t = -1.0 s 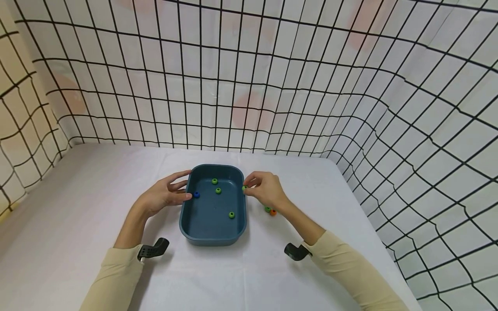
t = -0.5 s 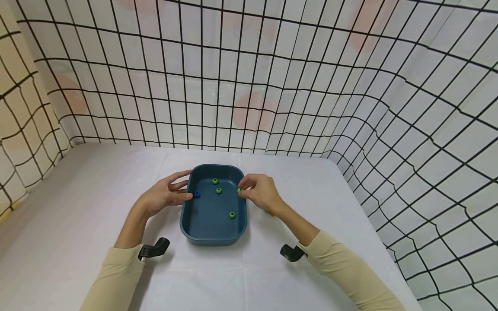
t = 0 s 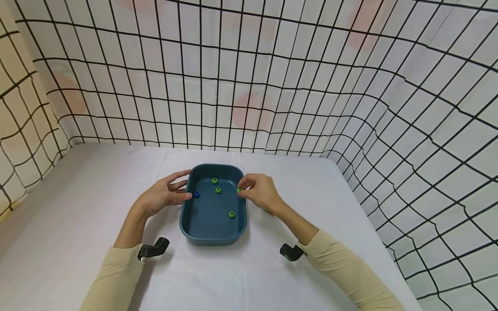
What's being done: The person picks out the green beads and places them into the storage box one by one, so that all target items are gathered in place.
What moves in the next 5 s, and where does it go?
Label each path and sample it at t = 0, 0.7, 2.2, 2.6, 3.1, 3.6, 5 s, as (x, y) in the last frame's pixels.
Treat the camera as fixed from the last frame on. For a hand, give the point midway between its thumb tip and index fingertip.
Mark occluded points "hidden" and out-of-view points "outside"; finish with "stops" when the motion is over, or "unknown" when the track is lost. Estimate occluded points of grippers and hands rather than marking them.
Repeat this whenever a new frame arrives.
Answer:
green bead: (240, 190) (193, 233) stops
yellow bead: hidden hidden (282, 210) (282, 210) (282, 210) (282, 208) (278, 196)
right hand: (242, 191) (241, 190) (271, 195) (281, 198) (285, 204) (284, 208) (280, 196)

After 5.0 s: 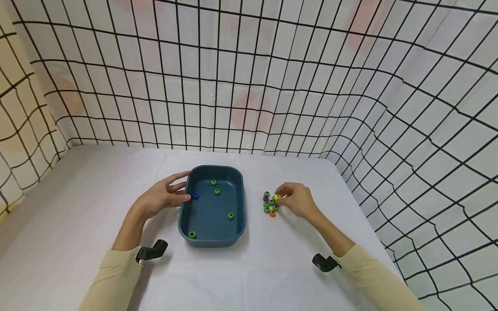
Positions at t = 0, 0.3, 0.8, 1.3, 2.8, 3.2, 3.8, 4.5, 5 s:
yellow bead: (277, 197) (267, 189) (251, 186) (242, 188) (237, 193) (194, 202) stops
right hand: (279, 197) (268, 190) (252, 186) (243, 190) (240, 192) (241, 191) (255, 191) (271, 202) (275, 210)

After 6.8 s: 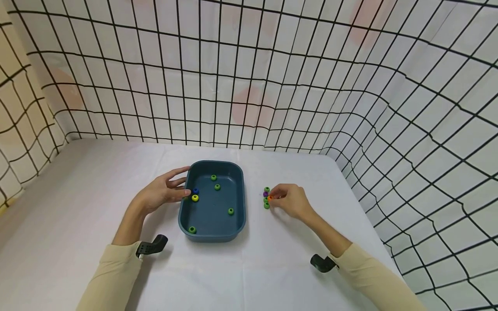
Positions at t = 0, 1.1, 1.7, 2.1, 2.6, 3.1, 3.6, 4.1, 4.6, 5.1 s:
orange bead: (270, 197) (250, 185) (240, 184) (238, 187) (239, 189) (238, 191) (194, 223) stops
right hand: (272, 199) (252, 186) (243, 185) (241, 189) (241, 190) (241, 190) (247, 189) (264, 195) (269, 202) (270, 205)

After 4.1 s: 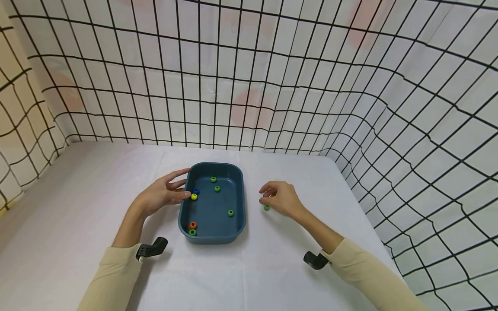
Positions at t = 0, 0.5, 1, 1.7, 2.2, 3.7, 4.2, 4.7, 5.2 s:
green bead: (266, 207) (266, 207) (266, 207) (266, 207) (264, 202) (242, 195) (200, 222) stops
right hand: (264, 196) (269, 204) (269, 206) (269, 207) (266, 201) (242, 192) (242, 192) (256, 193) (271, 198)

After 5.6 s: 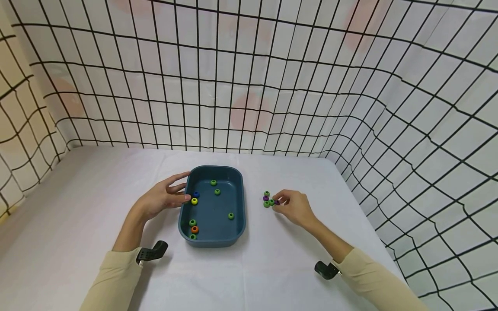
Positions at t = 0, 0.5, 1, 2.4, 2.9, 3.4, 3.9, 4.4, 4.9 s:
green bead: hidden (275, 207) (275, 207) (247, 191) (237, 196) (205, 188) stops
right hand: (278, 203) (278, 208) (279, 209) (250, 192) (241, 195) (244, 194) (263, 194) (269, 202) (269, 204)

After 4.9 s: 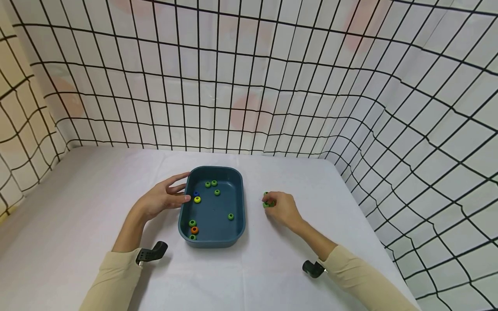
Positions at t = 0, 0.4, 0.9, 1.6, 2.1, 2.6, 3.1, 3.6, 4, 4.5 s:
green bead: (266, 205) (266, 206) (264, 208) (250, 194) (238, 195) (238, 197) (232, 210) stops
right hand: (269, 205) (269, 207) (267, 208) (253, 193) (241, 195) (240, 197) (240, 197) (251, 192) (269, 195) (281, 201)

